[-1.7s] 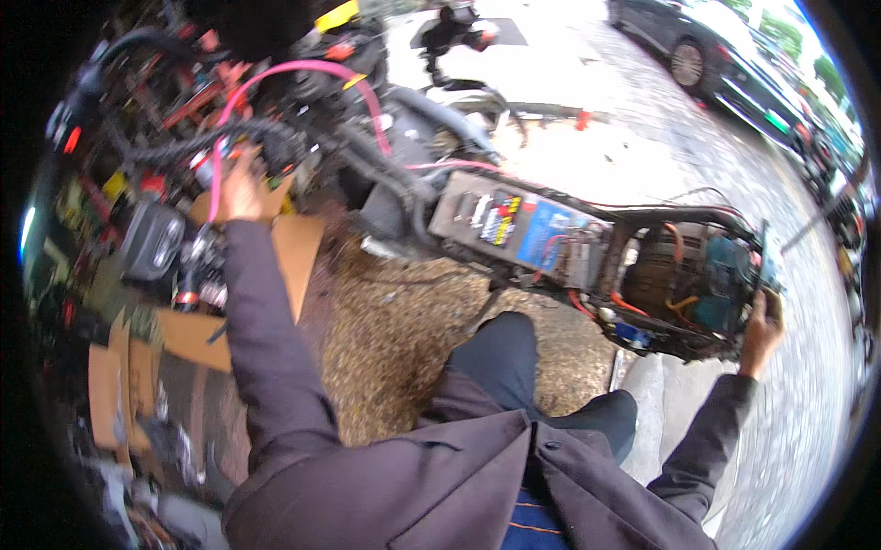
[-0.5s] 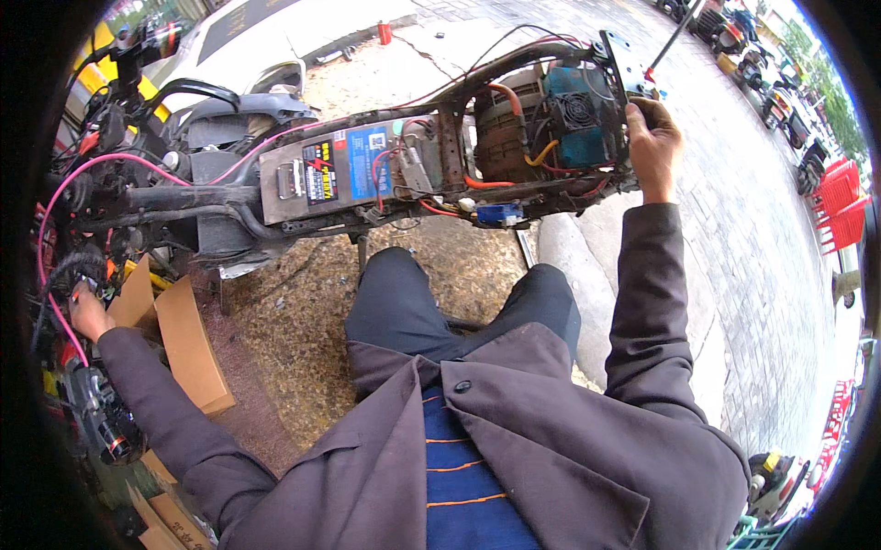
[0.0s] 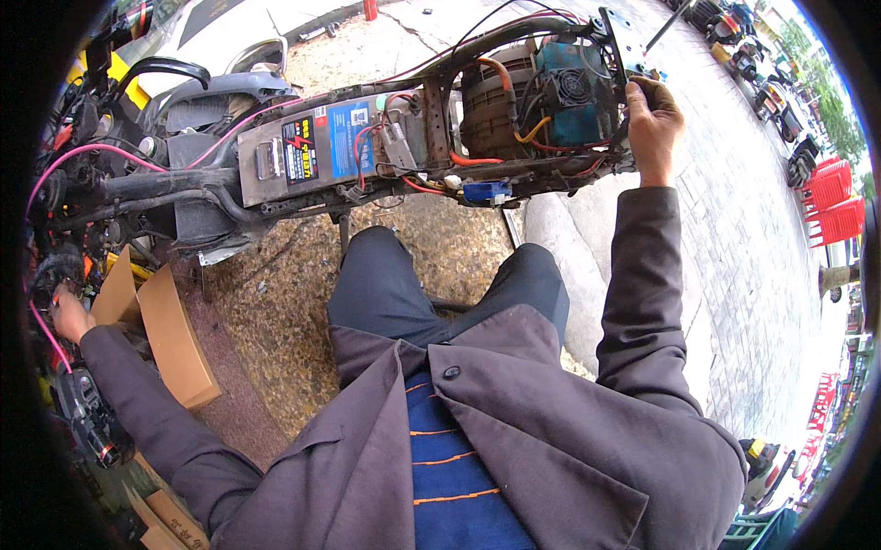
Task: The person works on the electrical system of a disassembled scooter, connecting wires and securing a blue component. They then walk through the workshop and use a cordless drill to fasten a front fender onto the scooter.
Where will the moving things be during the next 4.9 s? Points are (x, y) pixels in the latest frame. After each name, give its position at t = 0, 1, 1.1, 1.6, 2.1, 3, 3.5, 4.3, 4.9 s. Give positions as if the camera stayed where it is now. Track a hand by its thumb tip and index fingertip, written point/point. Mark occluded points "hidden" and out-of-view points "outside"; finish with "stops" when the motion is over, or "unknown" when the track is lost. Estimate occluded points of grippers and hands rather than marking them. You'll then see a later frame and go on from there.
left hand: (61, 284)/(62, 287) (64, 276)/(59, 269) (63, 275)/(61, 272) (58, 275)/(57, 270) (58, 272)/(60, 272) (63, 278)/(61, 276) (65, 281)/(62, 275) (65, 287)/(63, 279) (158, 286)/(155, 281)
right hand: (629, 85)/(628, 80) (640, 85)/(638, 77) (641, 90)/(639, 84) (640, 91)/(638, 84) (643, 90)/(641, 83) (642, 90)/(642, 83) (646, 93)/(644, 83) (646, 90)/(646, 82) (647, 85)/(644, 78)

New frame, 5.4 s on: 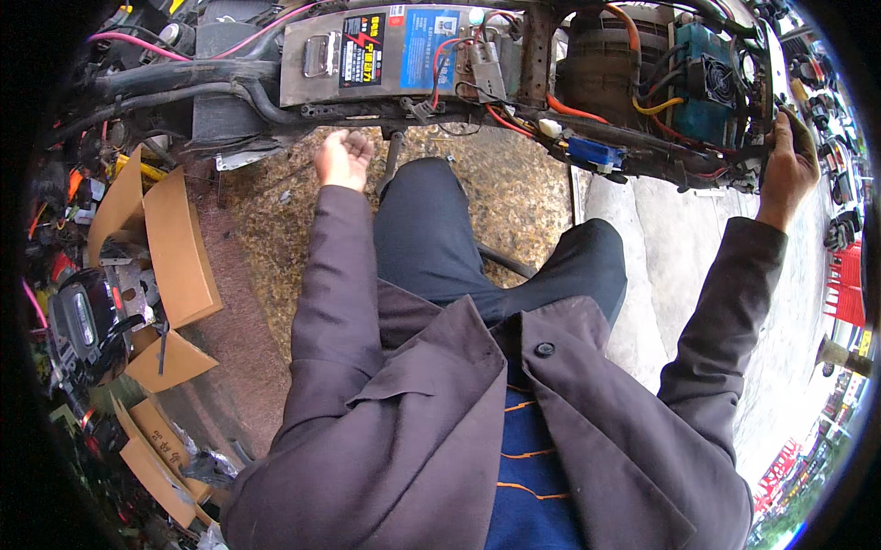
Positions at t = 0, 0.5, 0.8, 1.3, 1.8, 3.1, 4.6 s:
black cable with connector: hidden (615, 179) (615, 179) (615, 179) (615, 179) (598, 172) (600, 185)
left hand: (342, 132)/(345, 133) (388, 124)/(394, 119) (386, 123)/(396, 116) (386, 123)/(392, 117) (391, 129)/(399, 126) (578, 167)/(576, 163) (594, 190)/(594, 191)

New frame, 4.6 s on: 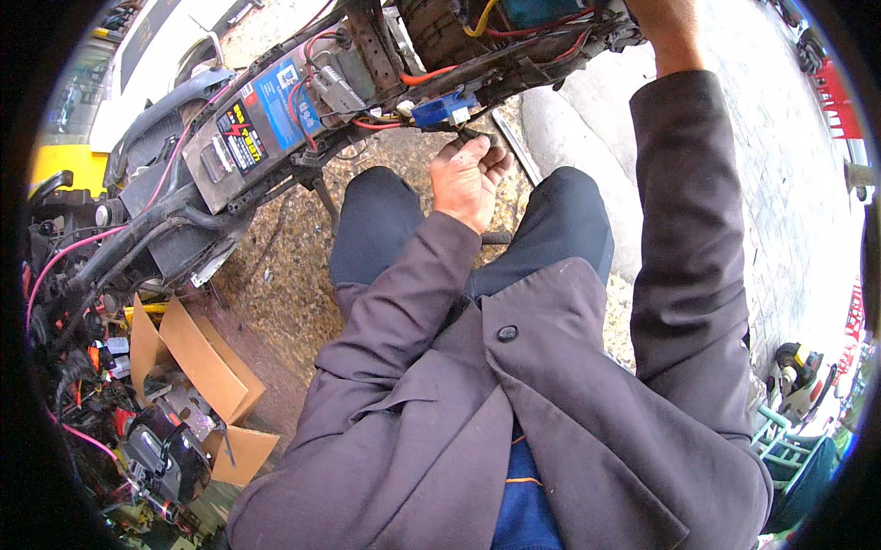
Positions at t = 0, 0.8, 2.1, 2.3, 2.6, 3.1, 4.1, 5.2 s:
left hand: (481, 139)/(481, 140) (452, 146)/(458, 147) (449, 150)/(448, 135) (453, 154)/(458, 133) (455, 155)/(458, 129) (454, 154)/(455, 130) (435, 162)/(420, 140) (431, 164)/(424, 127)

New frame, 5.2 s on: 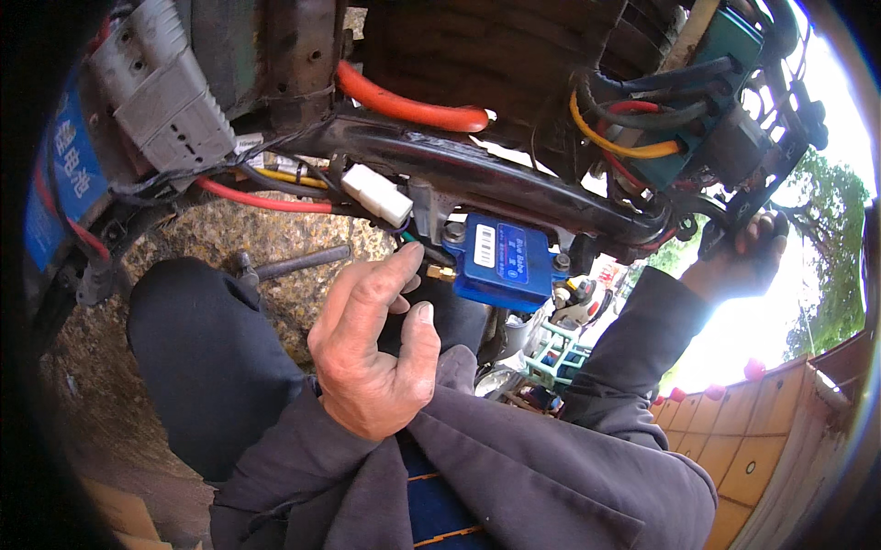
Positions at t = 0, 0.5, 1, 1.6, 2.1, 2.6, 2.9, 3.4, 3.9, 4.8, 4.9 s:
left hand: (419, 313)/(415, 247) (405, 293)/(408, 254) (398, 286)/(389, 248) (450, 311)/(395, 271) (450, 302)/(407, 287) (448, 301)/(406, 294) (446, 304)/(406, 294) (446, 306)/(421, 295) (450, 298)/(429, 289) (390, 305)/(383, 289) (381, 302)/(376, 284)
right hand: (782, 242)/(777, 215) (782, 247)/(773, 209) (776, 240)/(768, 201) (745, 193)/(746, 183) (735, 203)/(734, 185) (736, 212)/(734, 191) (739, 214)/(735, 194) (739, 216)/(734, 194) (810, 151)/(814, 132) (786, 40)/(774, 18) (787, 42)/(775, 21)

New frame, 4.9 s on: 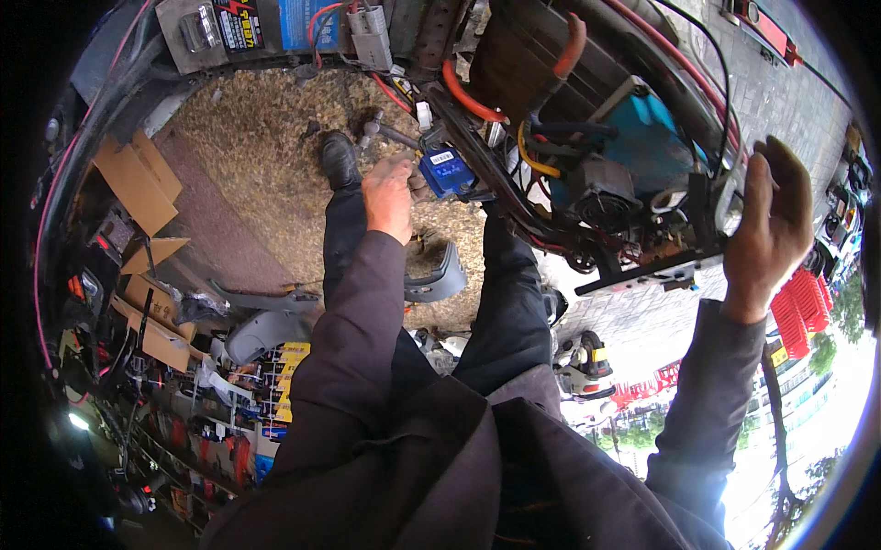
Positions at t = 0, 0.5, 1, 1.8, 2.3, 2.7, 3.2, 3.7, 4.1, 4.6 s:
black cable with connector: hidden hidden hidden hidden hidden (481, 169) (452, 150) (448, 148) (454, 146) (457, 150)
left hand: (405, 162)/(412, 156) (417, 154)/(422, 164) (419, 151)/(420, 163) (421, 155)/(431, 155) (426, 150)/(430, 141) (446, 145)/(449, 135) (447, 146)/(447, 137) (440, 147)/(442, 139) (436, 139)/(441, 136) (438, 139)/(443, 142)
right hand: (756, 159)/(767, 142) (776, 187)/(781, 163) (785, 195)/(780, 173) (785, 190)/(783, 166) (788, 161)/(784, 132) (814, 157)/(806, 137) (805, 160)/(807, 143) (825, 145)/(832, 128) (829, 141)/(835, 124) (823, 147)/(826, 129)

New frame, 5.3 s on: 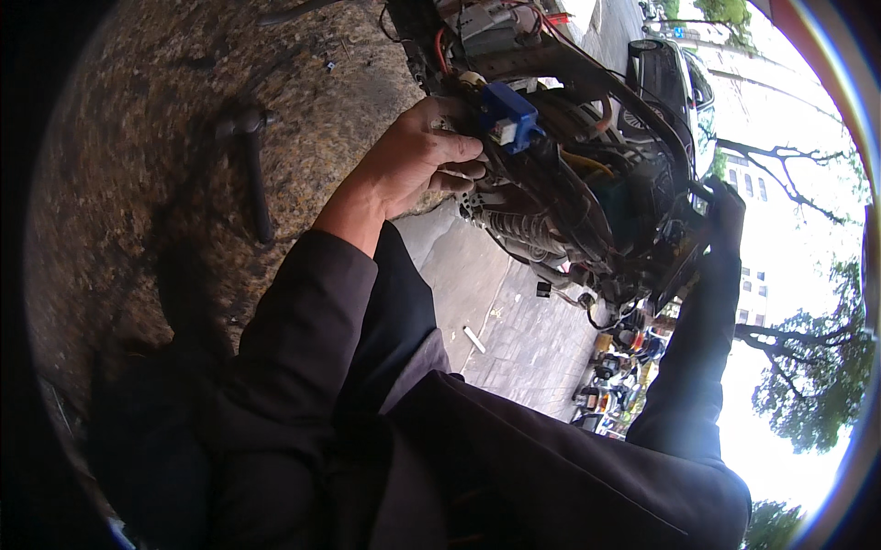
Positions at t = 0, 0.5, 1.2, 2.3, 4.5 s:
black cable with connector: (485, 158) (479, 142) (466, 134) (491, 161) (464, 140)
left hand: (476, 144)/(473, 112) (478, 159)/(479, 126) (478, 144)/(468, 131) (500, 185)/(498, 157) (468, 118)/(475, 116)

